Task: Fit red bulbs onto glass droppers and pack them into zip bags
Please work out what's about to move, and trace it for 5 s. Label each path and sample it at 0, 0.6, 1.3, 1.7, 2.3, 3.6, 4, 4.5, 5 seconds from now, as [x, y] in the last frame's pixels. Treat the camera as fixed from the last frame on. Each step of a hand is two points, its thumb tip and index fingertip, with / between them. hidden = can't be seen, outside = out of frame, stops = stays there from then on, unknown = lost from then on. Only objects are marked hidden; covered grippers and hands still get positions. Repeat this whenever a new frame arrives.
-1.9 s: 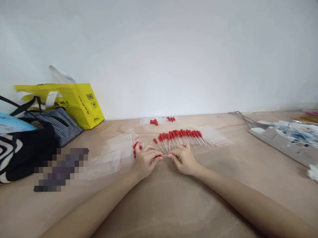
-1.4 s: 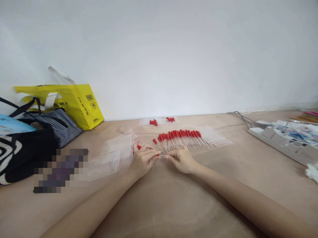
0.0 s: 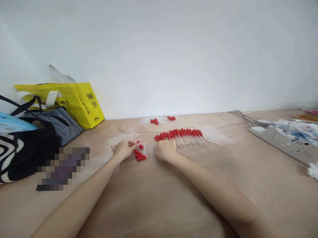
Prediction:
red rubber bulb: [131, 143] [137, 143] [159, 153] [158, 153] [160, 156] [160, 157] [161, 158] [160, 157] [164, 137]
clear glass dropper tube: [156, 151] [171, 153] [172, 159] [169, 152] [168, 155] [169, 155] [169, 157] [169, 157] [170, 143]
left hand: [140, 143]/[135, 146] [145, 148]/[142, 147] [159, 153]/[159, 155] [158, 153]/[162, 152] [161, 156]/[163, 157] [163, 157]/[163, 157] [164, 158]/[164, 160] [164, 158]/[163, 159] [150, 146]/[148, 144]
right hand: [159, 151]/[159, 151] [178, 156]/[179, 157] [175, 159]/[178, 159] [172, 151]/[169, 152] [172, 156]/[168, 157] [173, 155]/[172, 156] [173, 157]/[172, 160] [172, 157]/[173, 161] [171, 142]/[170, 143]

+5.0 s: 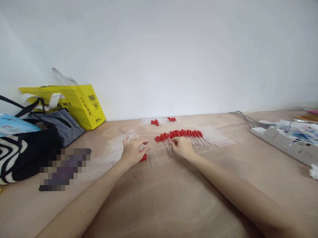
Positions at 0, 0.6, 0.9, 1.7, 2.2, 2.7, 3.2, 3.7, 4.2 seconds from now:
red rubber bulb: hidden [138, 148] [139, 150] [155, 148] [158, 154] [160, 157] stops
clear glass dropper tube: hidden [154, 157] [155, 155] [168, 151] [168, 155] stops
left hand: [150, 147]/[149, 145] [142, 151]/[144, 151] [143, 152]/[146, 154] [153, 149]/[157, 150] [160, 155]/[161, 155] [161, 157]/[162, 158] stops
right hand: [171, 143]/[170, 144] [167, 142]/[168, 143] [155, 153]/[158, 154] [169, 150]/[169, 152] [173, 158]/[170, 159] [176, 157]/[168, 158] [170, 158]/[168, 161] [172, 158]/[171, 161] [169, 156]/[170, 163]

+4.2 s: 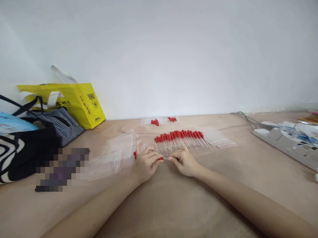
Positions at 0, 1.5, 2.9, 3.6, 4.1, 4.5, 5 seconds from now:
red rubber bulb: hidden [136, 150] [159, 153] [161, 159] stops
clear glass dropper tube: hidden [155, 152] [167, 154] [169, 159] stops
left hand: [163, 159]/[164, 160] [140, 151]/[139, 154] [158, 155]/[162, 153] [163, 160]/[164, 161] [164, 161]/[164, 157] [163, 160]/[165, 160] [162, 158]/[163, 160]
right hand: [169, 157]/[170, 164] [158, 152]/[160, 151] [176, 157]/[168, 154] [172, 159]/[170, 161] [171, 158]/[169, 162] [173, 158]/[172, 162] [171, 159]/[172, 165]

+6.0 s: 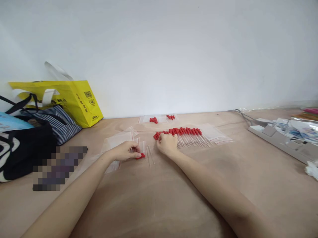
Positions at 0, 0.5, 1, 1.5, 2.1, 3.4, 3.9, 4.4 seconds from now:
red rubber bulb: [137, 153] [141, 148] [154, 149] [158, 151] [160, 157] [158, 157] [159, 157] [164, 138]
clear glass dropper tube: [148, 157] [149, 152] [174, 149] [167, 152] [168, 157] [168, 157] [167, 157] [170, 143]
left hand: [142, 156]/[140, 155] [144, 150]/[143, 151] [156, 149]/[157, 148] [159, 152]/[161, 153] [163, 158]/[163, 159] [163, 158]/[162, 158] [163, 158]/[162, 159] [150, 161]/[151, 146]
right hand: [159, 141]/[160, 141] [149, 152]/[152, 151] [176, 149]/[172, 149] [173, 155]/[168, 154] [173, 157]/[168, 159] [171, 157]/[169, 161] [169, 156]/[170, 162] [168, 145]/[168, 148]

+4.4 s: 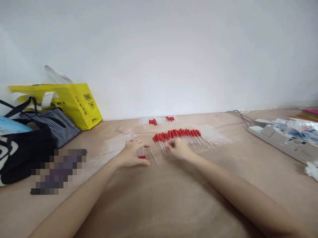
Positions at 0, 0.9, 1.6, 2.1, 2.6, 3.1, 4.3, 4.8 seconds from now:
red rubber bulb: [142, 157] [140, 151] [159, 155] [160, 153] [159, 156] [160, 159] [159, 159] [156, 147]
clear glass dropper tube: [154, 157] [150, 154] [173, 149] [167, 153] [167, 156] [168, 158] [168, 159] [165, 153]
left hand: [149, 163]/[150, 148] [143, 154]/[140, 154] [160, 156]/[160, 157] [161, 155]/[163, 155] [161, 157]/[163, 157] [163, 160]/[163, 162] [163, 160]/[163, 161] [158, 148]/[157, 146]
right hand: [168, 147]/[168, 150] [150, 153]/[156, 152] [177, 152]/[173, 152] [173, 157]/[166, 155] [173, 158]/[168, 158] [175, 159]/[169, 161] [171, 159]/[167, 161] [169, 159]/[165, 152]

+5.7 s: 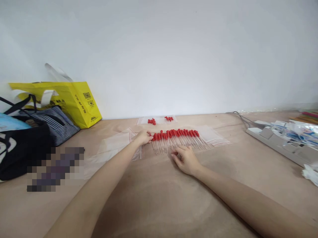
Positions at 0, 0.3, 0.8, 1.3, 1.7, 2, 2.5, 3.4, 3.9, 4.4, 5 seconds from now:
clear zip bag: hidden hidden [117, 143] [118, 141] [133, 147] [152, 169] [152, 170] [155, 168] [154, 168] [154, 168] [161, 170]
glass dropper with red bulb: hidden hidden hidden hidden hidden hidden hidden [174, 140] [173, 139] [173, 132] [181, 153]
left hand: [153, 134]/[152, 133] [151, 137]/[151, 135] [148, 175]/[155, 164] [123, 143]/[122, 146] [137, 151]/[137, 153] [163, 186]/[161, 169] [164, 184]/[164, 160] [156, 180]/[158, 157] [157, 178]/[159, 158] [156, 179]/[159, 158] [164, 180]/[163, 157]
right hand: [174, 155]/[173, 156] [175, 156]/[174, 157] [177, 178]/[167, 163] [177, 177]/[168, 163] [177, 174]/[169, 163] [177, 171]/[170, 163] [174, 185]/[167, 178] [174, 192]/[162, 175] [169, 132]/[171, 132] [169, 126]/[170, 128] [185, 144]/[188, 145]

